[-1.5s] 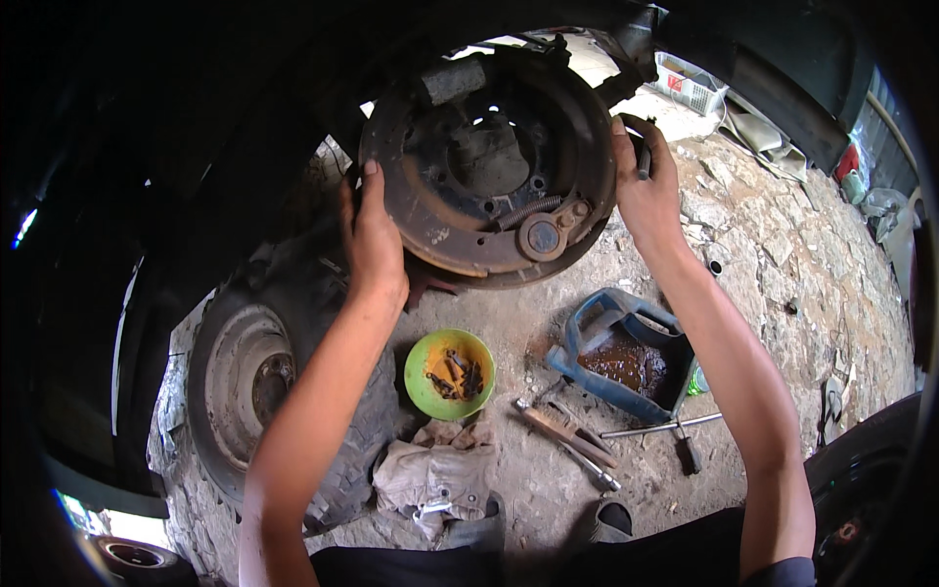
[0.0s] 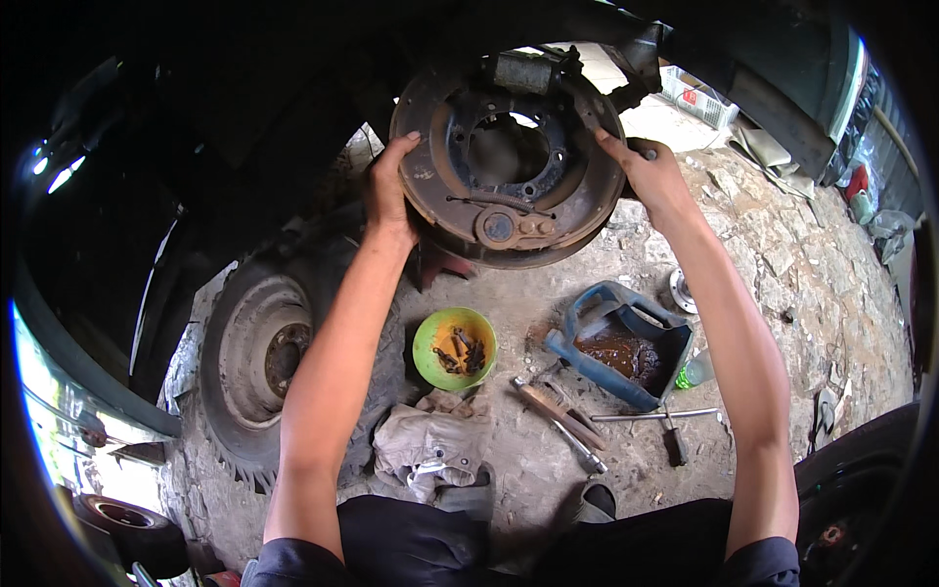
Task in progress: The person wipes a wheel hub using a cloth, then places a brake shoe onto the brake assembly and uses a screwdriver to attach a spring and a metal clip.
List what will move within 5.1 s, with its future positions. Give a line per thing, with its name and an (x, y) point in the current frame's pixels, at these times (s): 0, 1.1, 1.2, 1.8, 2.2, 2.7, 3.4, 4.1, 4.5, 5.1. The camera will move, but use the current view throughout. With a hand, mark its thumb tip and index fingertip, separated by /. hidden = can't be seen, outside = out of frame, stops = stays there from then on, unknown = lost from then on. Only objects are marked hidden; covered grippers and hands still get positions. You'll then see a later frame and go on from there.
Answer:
long flat metal chisel: (647, 154) (615, 212) (617, 212) (610, 213) (671, 220) (552, 283) (579, 263) (548, 250) (531, 249) (542, 253)
left hand: (408, 132)/(431, 130) (426, 91)/(443, 99) (431, 87)/(447, 99) (413, 88)/(427, 101) (491, 370)/(490, 374) (491, 464)/(492, 450) (489, 438)/(490, 425) (503, 416)/(500, 403) stops
right hand: (599, 133)/(616, 151) (582, 183)/(590, 195) (578, 185)/(582, 198) (577, 192)/(580, 205) (661, 208)/(634, 186) (512, 272)/(517, 260) (555, 262)/(556, 253) (537, 243)/(528, 242) (521, 238)/(511, 238) (534, 242)/(523, 243)

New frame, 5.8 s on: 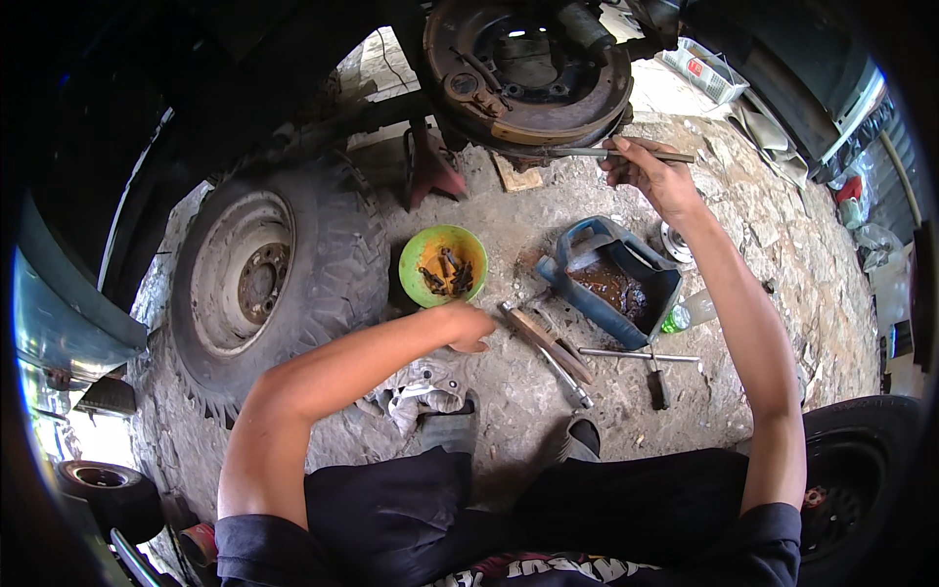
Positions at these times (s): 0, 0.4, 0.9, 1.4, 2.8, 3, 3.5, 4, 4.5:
left hand: (482, 352)/(477, 336) (473, 349)/(472, 334) (474, 350)/(472, 335) (460, 350)/(460, 335) (472, 346)/(472, 329) (474, 345)/(474, 329) (479, 342)/(479, 325) stops
right hand: (614, 139)/(597, 145) (607, 133)/(594, 142) (608, 133)/(595, 137) (600, 137)/(594, 142) (603, 139)/(598, 148) (613, 137)/(607, 146) (607, 134)/(607, 147) (594, 134)/(591, 145) (593, 138)/(589, 148)

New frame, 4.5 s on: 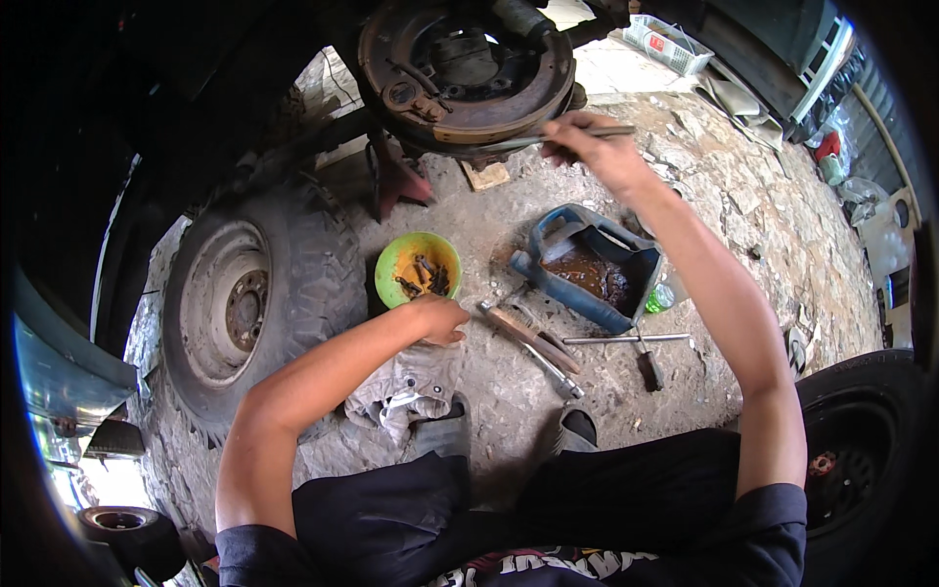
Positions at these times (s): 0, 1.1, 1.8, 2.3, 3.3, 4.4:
long flat metal chisel: (562, 135) (583, 128) (599, 120) (587, 129) (566, 136) (559, 142)
right hand: (547, 128)/(545, 138) (570, 117)/(565, 129) (586, 111)/(584, 124) (569, 119)/(569, 135) (545, 128)/(550, 146) (546, 130)/(557, 151)

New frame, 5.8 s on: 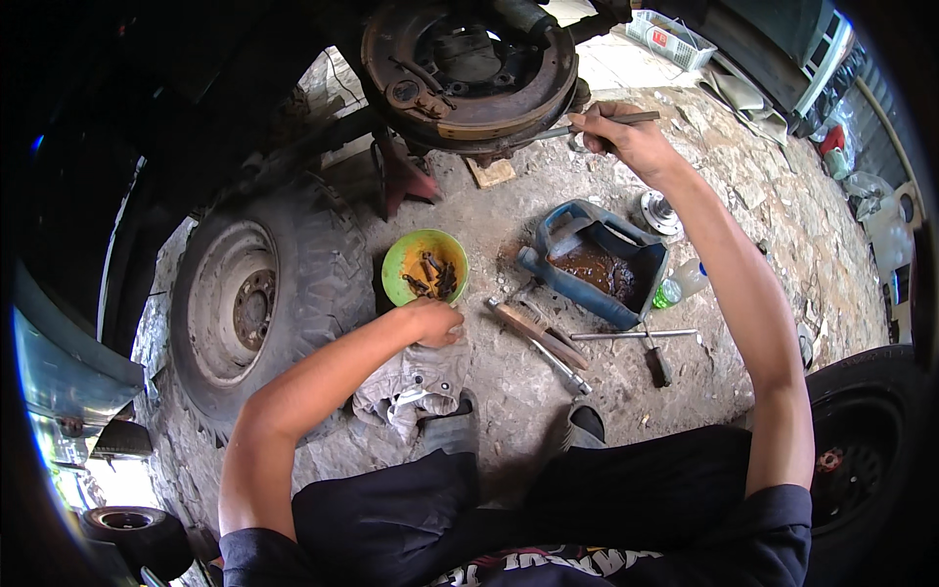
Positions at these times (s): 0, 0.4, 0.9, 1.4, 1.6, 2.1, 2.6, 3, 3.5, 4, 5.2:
long flat metal chisel: (587, 126) (564, 127) (579, 117) (579, 118) (581, 118) (577, 122) (579, 124) (556, 127) (550, 131) (531, 138) (572, 130)
right hand: (568, 118)/(582, 137) (546, 117)/(562, 140) (565, 109)/(567, 123) (560, 112)/(562, 125) (558, 115)/(562, 128) (549, 121)/(552, 131) (551, 124)/(554, 135) (530, 125)/(528, 134) (525, 123)/(525, 139) (512, 133)/(509, 143) (554, 122)/(545, 130)

